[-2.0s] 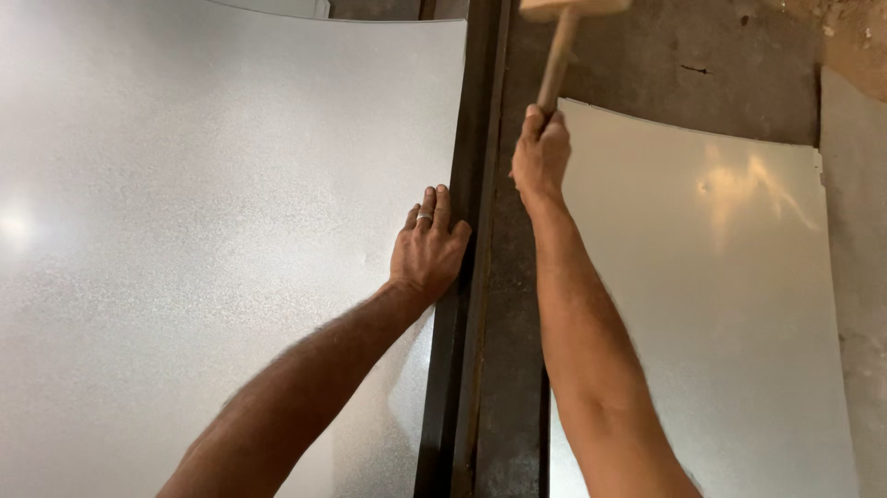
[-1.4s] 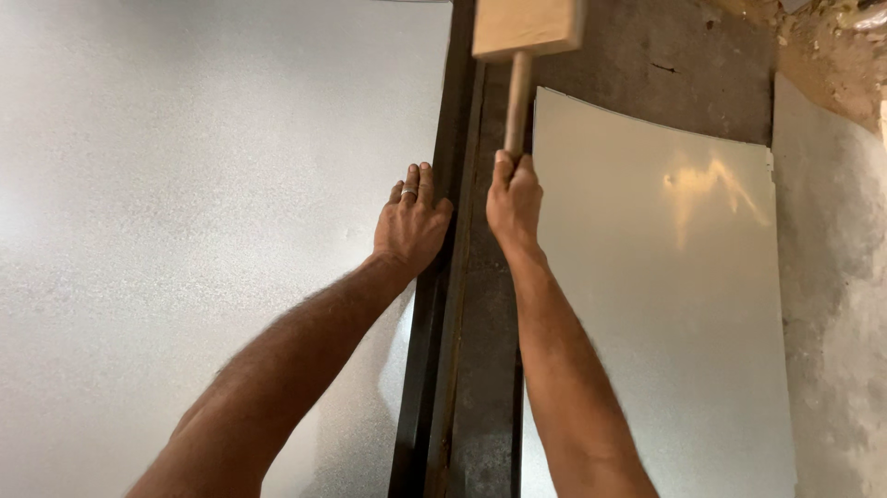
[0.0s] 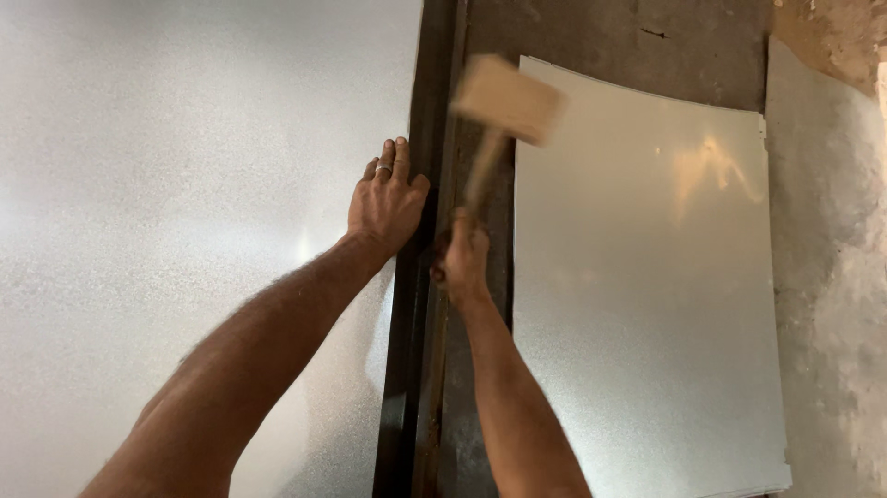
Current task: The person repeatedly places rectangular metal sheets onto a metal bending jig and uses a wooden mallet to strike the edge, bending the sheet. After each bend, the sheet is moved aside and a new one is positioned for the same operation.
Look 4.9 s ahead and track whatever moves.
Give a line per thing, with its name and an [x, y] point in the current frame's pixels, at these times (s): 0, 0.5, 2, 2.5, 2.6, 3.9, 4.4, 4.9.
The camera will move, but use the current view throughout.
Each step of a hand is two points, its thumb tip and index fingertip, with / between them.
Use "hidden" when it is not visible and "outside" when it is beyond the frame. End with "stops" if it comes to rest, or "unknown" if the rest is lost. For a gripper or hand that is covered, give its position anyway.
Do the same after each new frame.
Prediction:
wooden mallet: [500, 125] [530, 124] [579, 16] outside outside [493, 88] [562, 122] [653, 169]
galvanized metal sheet: [173, 214] [171, 211] [180, 221] [183, 221] [182, 214] [168, 282] [176, 292] [184, 285]
left hand: [413, 190]/[405, 192] [413, 191]/[406, 195] [447, 190]/[440, 195] [452, 193]/[445, 199] [454, 190]/[447, 196] [439, 248]/[431, 201] [445, 249]/[439, 202] [450, 249]/[446, 201]
right hand: [487, 203]/[465, 223] [483, 183]/[468, 210] [533, 88]/[512, 118] [549, 58]/[527, 87] [525, 52]/[512, 86] [510, 181]/[511, 188] [533, 232]/[532, 238] [565, 266]/[541, 278]

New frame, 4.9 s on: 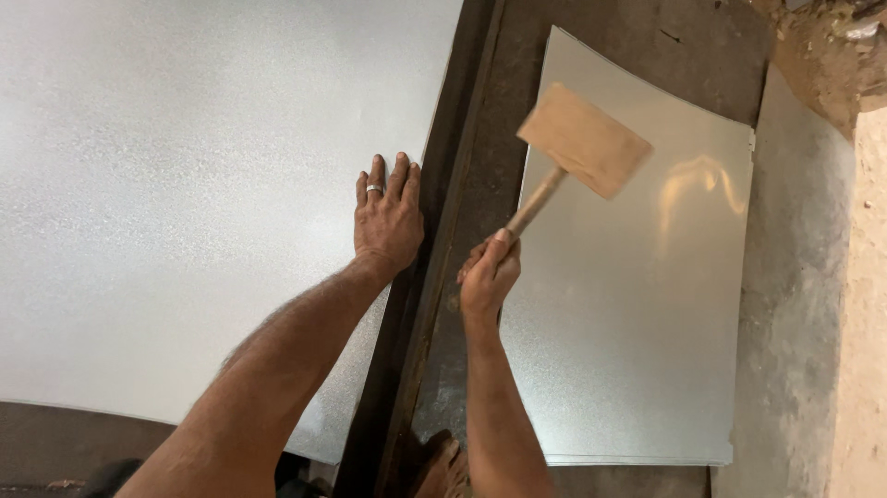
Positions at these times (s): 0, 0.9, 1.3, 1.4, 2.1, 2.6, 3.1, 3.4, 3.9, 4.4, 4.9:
wooden mallet: [568, 163] [612, 164] [492, 127] [514, 131] [591, 129] [578, 80] [558, 59] [518, 136] [455, 364] [521, 322] [511, 194]
galvanized metal sheet: [191, 180] [189, 169] [193, 163] [193, 163] [203, 154] [209, 143] [222, 138] [231, 121] [198, 109] [202, 144] [194, 135]
left hand: [408, 205]/[411, 166] [409, 212]/[410, 169] [416, 214]/[417, 169] [418, 214]/[418, 168] [430, 219]/[432, 169] [437, 222]/[439, 172] [442, 220]/[444, 173] [447, 213]/[447, 164] [413, 319]/[422, 283] [424, 307]/[452, 221] [398, 327]/[425, 226]
right hand: [495, 230]/[478, 240] [524, 202]/[497, 212] [489, 193]/[465, 212] [485, 192]/[465, 213] [532, 162]/[509, 180] [542, 126]/[520, 148] [542, 111]/[521, 133] [501, 196]/[488, 223] [425, 433]/[422, 436] [483, 389]/[470, 404] [491, 272]/[481, 291]

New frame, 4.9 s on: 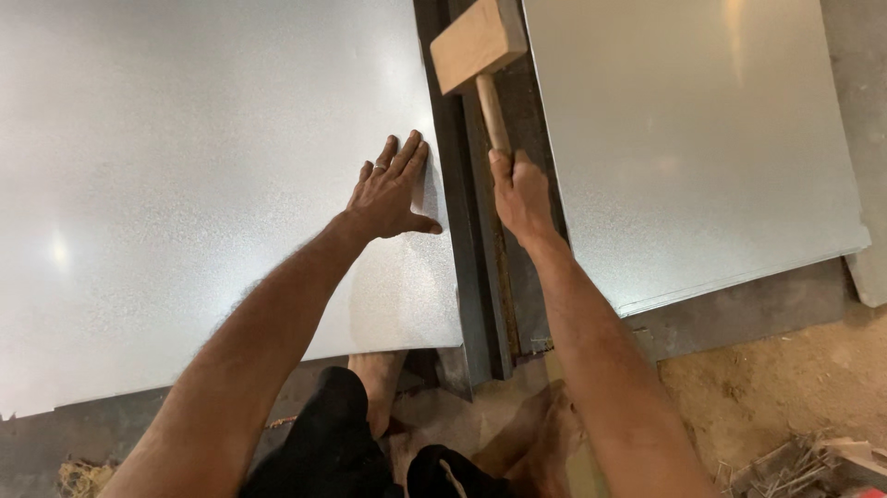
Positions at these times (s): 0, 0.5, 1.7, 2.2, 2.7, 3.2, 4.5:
wooden mallet: [482, 72] [479, 65] [488, 192] [516, 243] [499, 282] [550, 304] [498, 77]
galvanized metal sheet: [208, 145] [207, 148] [230, 167] [231, 172] [235, 169] [234, 167] [206, 148]
left hand: [438, 240]/[425, 143] [432, 244]/[418, 149] [421, 244]/[414, 154] [417, 245]/[412, 154] [412, 243]/[406, 153] [407, 243]/[400, 156] [405, 257]/[395, 167]
right hand: [494, 154]/[496, 177] [483, 151]/[492, 160] [489, 268]/[501, 274] [503, 319]/[509, 328] [500, 355]/[514, 366] [518, 361]/[508, 373] [474, 140]/[462, 161]

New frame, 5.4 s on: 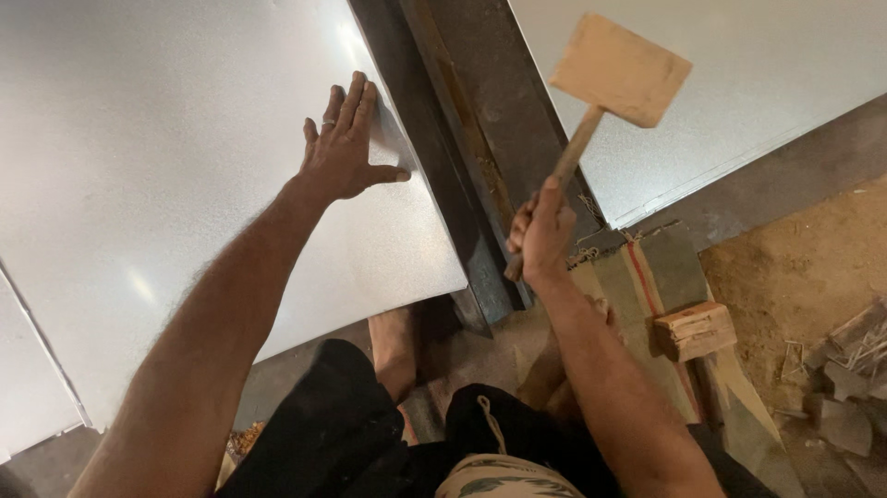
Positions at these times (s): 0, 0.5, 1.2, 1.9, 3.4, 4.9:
wooden mallet: [601, 104] [524, 162] [589, 207] [555, 202] [543, 93] outside
galvanized metal sheet: [180, 145] [190, 145] [204, 148] [201, 151] [169, 139] [155, 134]
left hand: [406, 184]/[369, 85] [399, 183]/[366, 86] [394, 183]/[361, 87] [392, 184]/[359, 88] [395, 189]/[364, 93] [391, 197]/[366, 101]
right hand: [552, 190]/[532, 218] [527, 242]/[519, 261] [564, 282]/[552, 306] [541, 275]/[533, 302] [513, 167]/[506, 200] [467, 34]/[461, 70]

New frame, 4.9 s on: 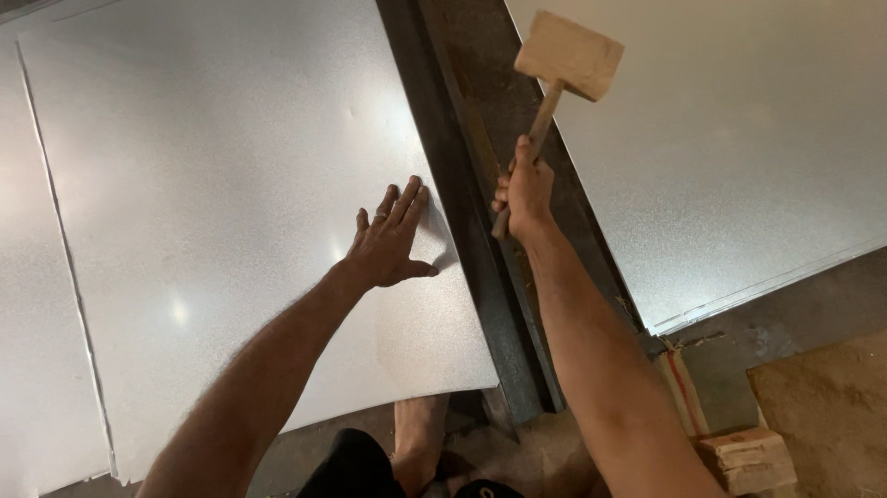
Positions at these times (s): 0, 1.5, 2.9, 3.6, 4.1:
wooden mallet: [560, 80] [521, 124] stops
galvanized metal sheet: [243, 208] [59, 378] outside outside outside
left hand: [437, 277]/[425, 189] [285, 319]/[281, 301] outside outside outside
right hand: [523, 141]/[514, 170] [413, 359]/[417, 349] [137, 388]/[150, 352] [247, 407]/[242, 392] [244, 412]/[236, 396]

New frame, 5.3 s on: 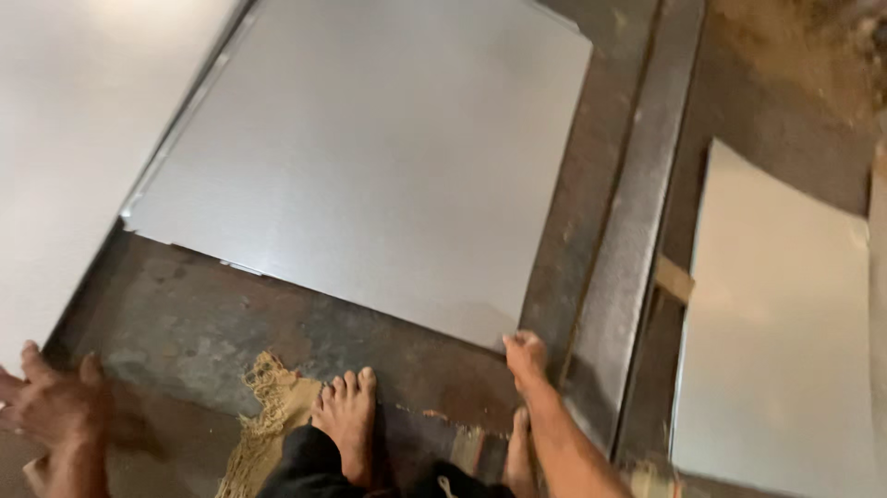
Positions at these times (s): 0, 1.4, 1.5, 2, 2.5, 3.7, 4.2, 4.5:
galvanized metal sheet: [374, 145] [374, 145] [374, 145] [462, 194] [457, 235] [603, 284] [615, 227] [631, 223]
left hand: [102, 335]/[35, 339] [389, 325]/[384, 314] [387, 322]/[381, 312] [346, 345]/[343, 334] [360, 313]/[357, 310] [433, 342]/[432, 353] [478, 311]/[468, 307] [610, 337]/[629, 329]
right hand: [504, 331]/[514, 329] [477, 356]/[485, 349] [473, 346]/[496, 339] [486, 363]/[499, 346] [521, 310]/[512, 317] [599, 408]/[600, 405] [584, 388]/[585, 391] [588, 395]/[590, 402]

